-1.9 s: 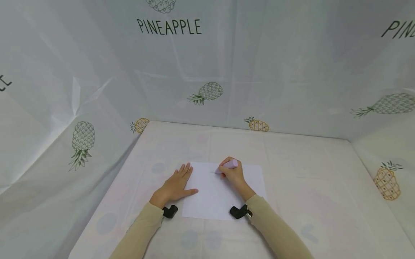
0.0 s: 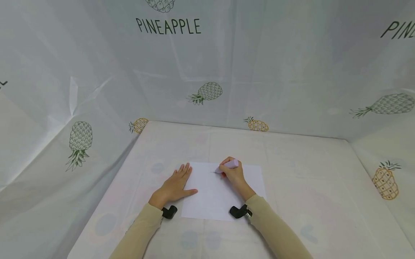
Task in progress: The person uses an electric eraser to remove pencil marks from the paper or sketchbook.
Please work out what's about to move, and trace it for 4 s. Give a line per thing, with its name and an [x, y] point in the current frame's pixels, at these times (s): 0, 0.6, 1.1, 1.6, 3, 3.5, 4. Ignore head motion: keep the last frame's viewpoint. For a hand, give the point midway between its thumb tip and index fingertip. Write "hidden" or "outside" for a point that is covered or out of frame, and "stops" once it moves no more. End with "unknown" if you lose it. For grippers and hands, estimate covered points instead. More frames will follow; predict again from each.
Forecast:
light purple electric eraser: [228, 166] [223, 166] [223, 166] [227, 165] [238, 165] [237, 166] [234, 166]
right hand: [221, 168] [217, 168] [217, 169] [221, 168] [232, 168] [232, 169] [228, 169]

